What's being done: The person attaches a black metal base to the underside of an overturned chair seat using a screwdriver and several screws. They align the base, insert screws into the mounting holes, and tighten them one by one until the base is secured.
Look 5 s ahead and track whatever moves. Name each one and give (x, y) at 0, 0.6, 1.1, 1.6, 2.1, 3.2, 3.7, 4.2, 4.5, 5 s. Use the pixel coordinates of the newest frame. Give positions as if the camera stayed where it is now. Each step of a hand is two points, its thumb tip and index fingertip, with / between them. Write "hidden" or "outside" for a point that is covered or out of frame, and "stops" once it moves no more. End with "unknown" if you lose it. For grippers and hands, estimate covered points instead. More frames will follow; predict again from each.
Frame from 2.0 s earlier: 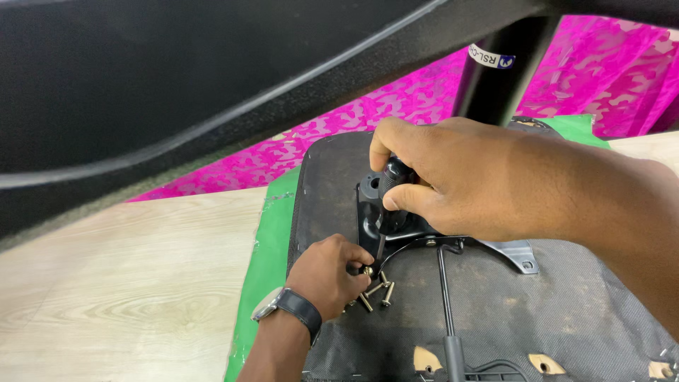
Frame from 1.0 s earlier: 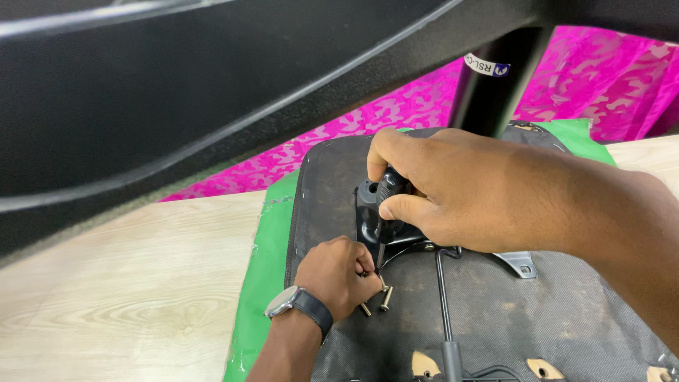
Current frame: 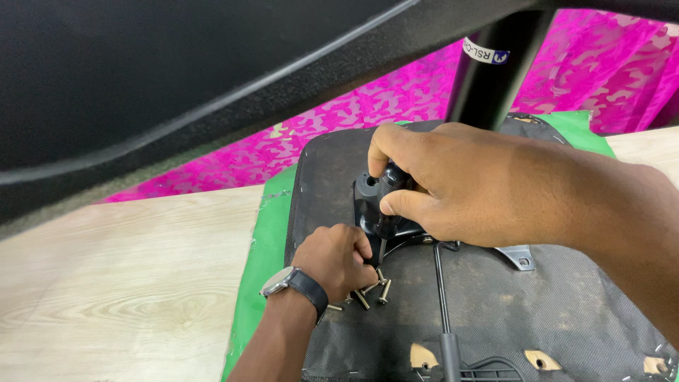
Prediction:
black-handled screwdriver: (389, 206) (389, 203) (397, 201) (397, 205) (407, 211) (428, 197) (440, 204) (426, 220) (424, 215) (534, 176)
silver screw: (362, 266) (363, 269) (367, 271) (370, 272) (374, 274) (395, 286) (404, 291) (399, 295) stops
left hand: (369, 276)/(363, 261) (370, 285)/(356, 272) (371, 279)/(362, 274) (379, 288)/(373, 286) (368, 295)/(368, 273) (394, 292)/(383, 284) (397, 297)/(398, 284) (385, 260)/(372, 262) (363, 247)/(354, 226) (384, 238)/(351, 193)
right hand: (392, 206)/(396, 179) (389, 208)/(392, 180) (397, 207)/(406, 182) (401, 213)/(407, 188) (414, 211)/(419, 184) (421, 201)/(433, 170) (425, 209)/(427, 167) (408, 238)/(413, 203) (407, 237)/(414, 216) (503, 187)/(521, 174)

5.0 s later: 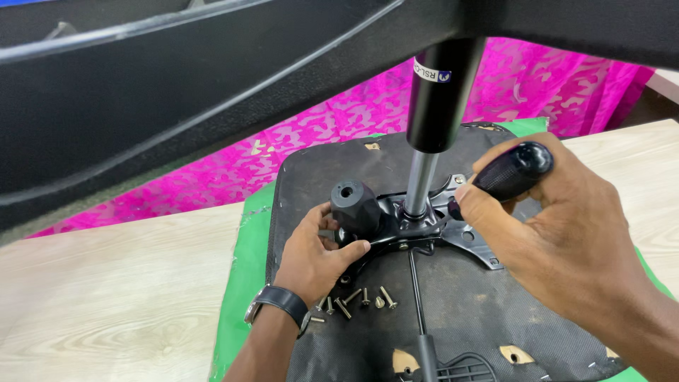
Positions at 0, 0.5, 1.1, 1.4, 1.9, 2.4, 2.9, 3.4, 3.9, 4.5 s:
black-handled screwdriver: (493, 186) (470, 187) (440, 195) (435, 193) (435, 184) (443, 182) (436, 195) (422, 200) (431, 196) (435, 195)
black chair base with gas cylinder: (443, 79) (443, 79) (450, 80) (445, 80) (435, 74) (438, 76) (444, 85) (435, 82) (444, 82) (461, 88)
left hand: (364, 248)/(332, 206) (364, 244)/(350, 219) (368, 244)/(360, 231) (367, 245)/(361, 231) (370, 243)/(361, 233) (373, 243)/(365, 233) (375, 248)/(350, 208) (367, 244)/(354, 200) (373, 249)/(357, 210) (398, 240)/(397, 241)
right hand: (467, 196)/(482, 184) (439, 187)/(458, 176) (405, 197)/(428, 186) (406, 193)/(422, 181) (405, 195)/(430, 187) (405, 194)/(435, 189) (403, 208)/(432, 186) (400, 204)/(422, 186) (405, 205)/(422, 177) (408, 205)/(436, 192)

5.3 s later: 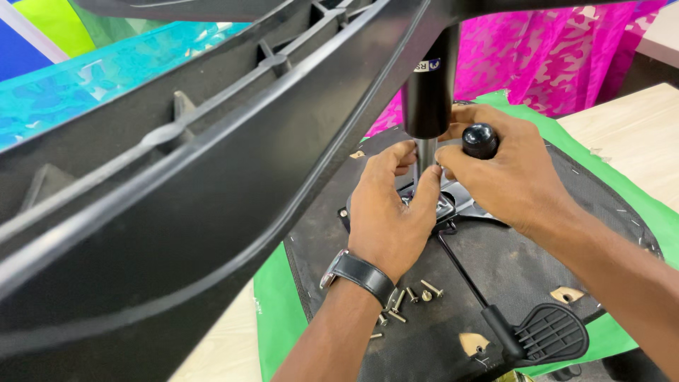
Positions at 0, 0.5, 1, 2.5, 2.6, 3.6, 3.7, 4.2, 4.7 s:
black-handled screwdriver: (481, 145) (486, 138) (484, 142) (385, 199) (378, 198) (316, 195) stops
black chair base with gas cylinder: (431, 70) (429, 76) (413, 79) (410, 88) stops
left hand: (436, 174)/(409, 144) (418, 141)/(398, 113) (404, 145)/(393, 116) (348, 266)/(331, 254) (348, 268)/(331, 253) (336, 253)/(322, 232) (333, 248)/(322, 227) (328, 236)/(318, 225) (322, 231)/(320, 223)
right hand: (446, 152)/(441, 119) (434, 137)/(435, 104) (424, 144)/(425, 115) (369, 211)/(379, 200) (365, 211)/(368, 193) (312, 200)/(321, 173) (310, 199)/(319, 172) (315, 194)/(324, 169) (312, 203)/(322, 177)

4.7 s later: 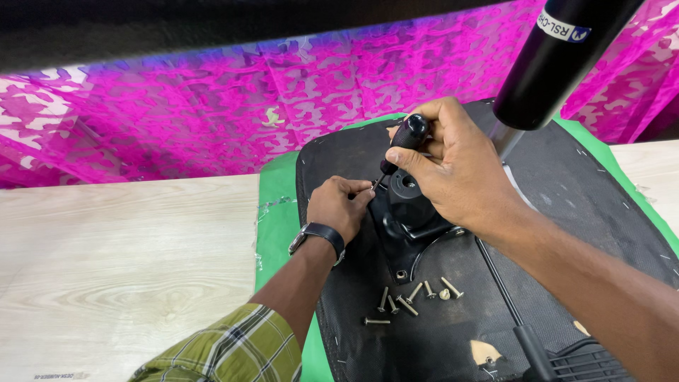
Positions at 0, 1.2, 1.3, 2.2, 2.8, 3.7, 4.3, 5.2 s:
black-handled screwdriver: (400, 146) (406, 139) (406, 139) (401, 137) (392, 134) (383, 139) (389, 137) (391, 141)
left hand: (371, 193)/(369, 185) (376, 200)/(371, 183) (376, 200)/(371, 183) (374, 209)/(359, 193) (373, 208)/(360, 193) (375, 208)/(362, 194) (380, 191)/(373, 182) (376, 207)/(363, 177)
right hand: (395, 153)/(412, 129) (400, 139)/(420, 117) (401, 140)/(420, 118) (410, 121)/(405, 84) (379, 114)/(414, 135) (375, 132)/(384, 119) (387, 105)/(420, 119) (392, 139)/(387, 111)

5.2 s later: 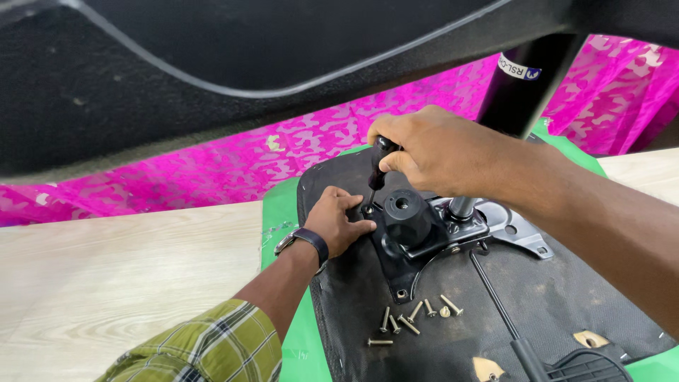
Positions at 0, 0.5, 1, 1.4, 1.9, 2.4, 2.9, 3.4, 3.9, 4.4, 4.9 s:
left hand: (373, 228)/(359, 200) (375, 228)/(366, 206) (374, 230)/(365, 205) (373, 230)/(365, 206) (370, 228)/(367, 209) (368, 225)/(368, 204) (377, 204)/(373, 203) (372, 196)/(384, 175) (380, 193)/(386, 172) (379, 197)/(379, 177) (383, 197)/(390, 180)
right hand: (379, 166)/(374, 140) (374, 165)/(400, 151) (365, 159)/(388, 150) (377, 174)/(362, 150) (358, 159)/(417, 163) (390, 172)/(369, 144) (372, 166)/(401, 159) (389, 156)/(392, 144) (373, 173)/(399, 167) (378, 149)/(399, 138) (396, 181)/(376, 155)

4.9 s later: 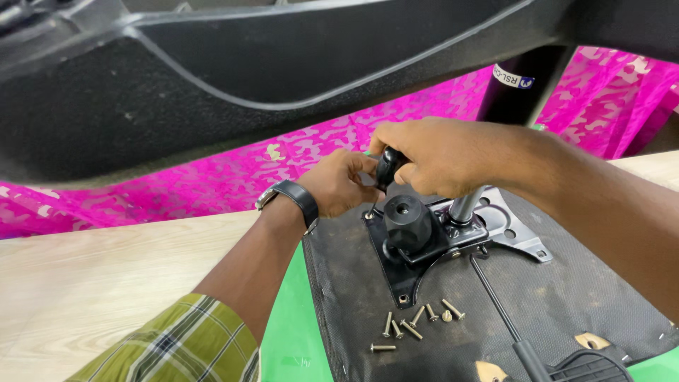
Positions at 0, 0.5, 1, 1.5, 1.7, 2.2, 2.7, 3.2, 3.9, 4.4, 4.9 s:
black-handled screwdriver: (385, 175) (369, 177) (384, 170) (369, 167) (369, 170) (379, 176) (370, 175) (376, 164) (374, 161) (381, 168) (381, 172)
left hand: (383, 199)/(390, 183) (384, 209)/(351, 195) (371, 200)/(374, 167) (383, 191)/(380, 175) (387, 194)/(361, 184) (376, 203)/(372, 178) (376, 201)/(381, 189) (387, 187)/(371, 184) (384, 187)/(366, 185) (390, 192)/(367, 176) (389, 197)/(367, 183)
right hand: (397, 183)/(376, 158) (350, 154)/(377, 167) (382, 156)/(388, 135) (371, 157)/(382, 152) (348, 144)/(382, 167) (375, 157)/(385, 157) (381, 177)/(350, 143) (355, 163)/(391, 163) (379, 150)/(361, 114) (373, 150)/(414, 149) (360, 155)/(403, 146)

